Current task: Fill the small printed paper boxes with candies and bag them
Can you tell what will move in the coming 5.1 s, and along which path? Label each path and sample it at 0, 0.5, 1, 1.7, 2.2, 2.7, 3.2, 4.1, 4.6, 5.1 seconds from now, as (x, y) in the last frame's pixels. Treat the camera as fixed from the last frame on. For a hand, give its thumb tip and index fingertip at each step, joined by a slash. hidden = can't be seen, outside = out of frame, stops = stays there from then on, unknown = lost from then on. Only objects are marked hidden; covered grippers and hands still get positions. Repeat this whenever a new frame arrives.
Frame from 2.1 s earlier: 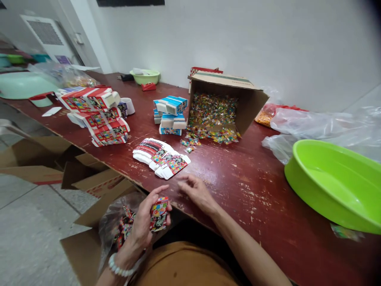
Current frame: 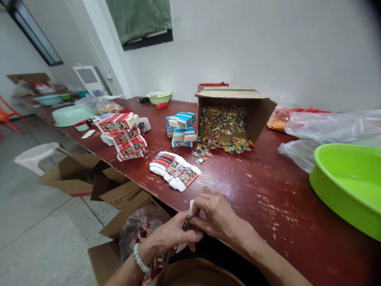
small printed paper box: (188, 224) (194, 231) (194, 213) (197, 216) (191, 218) (190, 214) (192, 214) (191, 214) (190, 214) (194, 223)
small clear candy packet: hidden hidden hidden hidden hidden hidden hidden (206, 163) (200, 194) (199, 209)
left hand: (200, 240)/(202, 231) (207, 258)/(214, 237) (208, 212)/(205, 213) (196, 203)/(193, 198) (190, 196)/(196, 201) (187, 192)/(201, 209) (190, 193)/(202, 197) unknown
right hand: (194, 219)/(193, 219) (205, 270)/(182, 206) (195, 203)/(190, 205) (200, 195)/(200, 199) (196, 199)/(194, 201) (192, 197)/(193, 198) (193, 197)/(195, 202) (203, 162)/(202, 159) (203, 189)/(197, 189) (203, 214)/(201, 197)

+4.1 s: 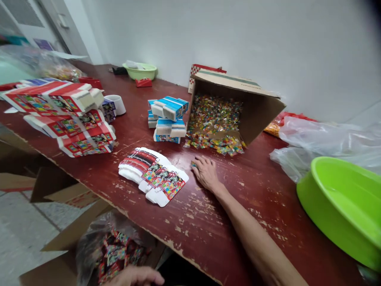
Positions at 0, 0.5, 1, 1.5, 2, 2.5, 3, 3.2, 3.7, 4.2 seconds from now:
small printed paper box: (176, 265) (175, 265) (181, 281) (180, 278) outside outside outside outside outside (128, 282)
small clear candy packet: (195, 167) (191, 229) (189, 257) hidden hidden hidden hidden hidden hidden hidden
right hand: (193, 167)/(191, 162) (196, 221)/(186, 220) (195, 264)/(193, 235) (194, 255)/(187, 234) (187, 256)/(181, 230) (187, 256)/(178, 256) (183, 266)/(177, 261) (178, 266)/(179, 257) outside/(176, 264) (161, 273)/(169, 218)

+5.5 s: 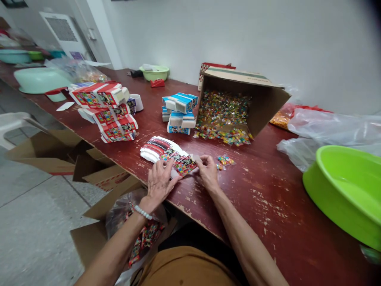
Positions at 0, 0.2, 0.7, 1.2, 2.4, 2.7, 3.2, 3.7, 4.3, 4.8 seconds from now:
small printed paper box: (185, 165) (188, 183) (187, 196) (192, 195) (186, 209) (189, 210) (186, 205) (189, 205) (192, 200) (190, 246)
small clear candy packet: (220, 167) (220, 167) (220, 167) (220, 167) (220, 167) (220, 167) (220, 167) (220, 167) (220, 167) (214, 176)
left hand: (180, 174)/(173, 159) (187, 185)/(189, 176) (198, 213)/(199, 210) (197, 197)/(187, 180) (190, 193)/(188, 190) (191, 192)/(183, 181) (185, 182)/(197, 199) (192, 183)/(193, 177) (191, 179)/(195, 174) (185, 254)/(186, 233)
right hand: (196, 159)/(199, 160) (197, 166)/(199, 165) (191, 197)/(188, 172) (194, 188)/(198, 172) (192, 189)/(195, 192) (193, 189)/(193, 188) (191, 185)/(190, 187) (196, 190)/(195, 196) (198, 186)/(191, 183) (217, 171)/(212, 166)

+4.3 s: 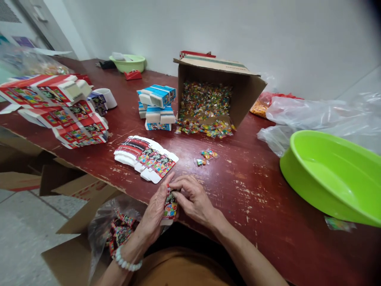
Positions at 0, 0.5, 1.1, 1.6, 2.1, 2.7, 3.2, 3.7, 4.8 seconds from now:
small printed paper box: (170, 205) (172, 253) (169, 216) (168, 223) (169, 227) (169, 221) (166, 227) (165, 233) (161, 237)
small clear candy packet: (201, 162) (192, 174) (176, 197) (170, 210) (171, 208) (171, 205) hidden hidden hidden
left hand: (168, 182)/(175, 175) (166, 263)/(168, 239) (173, 232)/(177, 207) (178, 226)/(182, 204) (182, 217)/(183, 211) (181, 214)/(180, 200) (171, 204)/(179, 204) (166, 196)/(180, 217) (168, 206)/(179, 204)
right hand: (176, 189)/(169, 186) (200, 167)/(195, 162) (180, 191)/(179, 188) (176, 203)/(171, 208) (173, 213)/(172, 191) (177, 207)/(178, 205) (175, 210)/(176, 203) (173, 216)/(167, 215) (167, 224)/(168, 220)

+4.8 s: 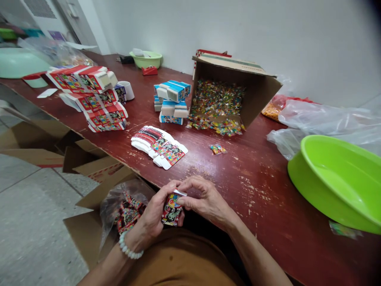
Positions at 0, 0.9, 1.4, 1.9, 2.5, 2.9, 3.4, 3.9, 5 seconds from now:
small printed paper box: (173, 154) (173, 154) (173, 154) (173, 154) (173, 154) (174, 153) (168, 176) (167, 183) (183, 178)
left hand: (179, 185)/(188, 186) (179, 184)/(189, 178) (176, 184)/(186, 177) (169, 184)/(179, 183) (142, 175)/(140, 164) (172, 163)/(164, 150) (174, 181)/(180, 186) (183, 192)/(178, 195) (187, 182)/(173, 163)
right hand: (178, 198)/(179, 196) (177, 193)/(174, 195) (178, 195)/(177, 199) (173, 220)/(169, 189) (183, 161)/(190, 148) (175, 155)/(186, 146) (177, 160)/(180, 157) (174, 179)/(175, 161) (187, 173)/(192, 163)

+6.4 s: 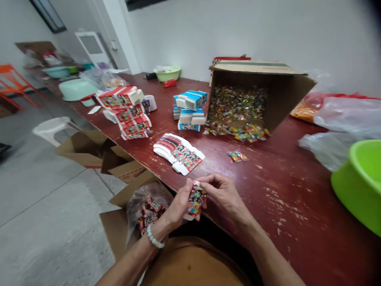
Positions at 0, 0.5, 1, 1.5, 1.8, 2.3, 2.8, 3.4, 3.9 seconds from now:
small printed paper box: (195, 200) (202, 206) (181, 238) (196, 206) (198, 213) (196, 215) (196, 216) (194, 216) (191, 210)
small clear candy packet: (241, 156) (241, 156) (251, 154) (206, 194) (201, 202) hidden hidden hidden hidden
left hand: (193, 179)/(211, 191) (207, 189)/(210, 185) (183, 244)/(185, 232) (200, 217)/(203, 204) (204, 222)/(207, 201) (203, 198)/(208, 193) (202, 190)/(207, 185) (194, 183)/(213, 187) (194, 189)/(201, 183)
right hand: (200, 183)/(200, 186) (210, 179)/(208, 185) (248, 153)/(248, 153) (212, 195)/(208, 187) (208, 198)/(204, 197) (205, 199)/(202, 201) (205, 202)/(205, 201) (197, 197)/(200, 200) (184, 224)/(190, 196)

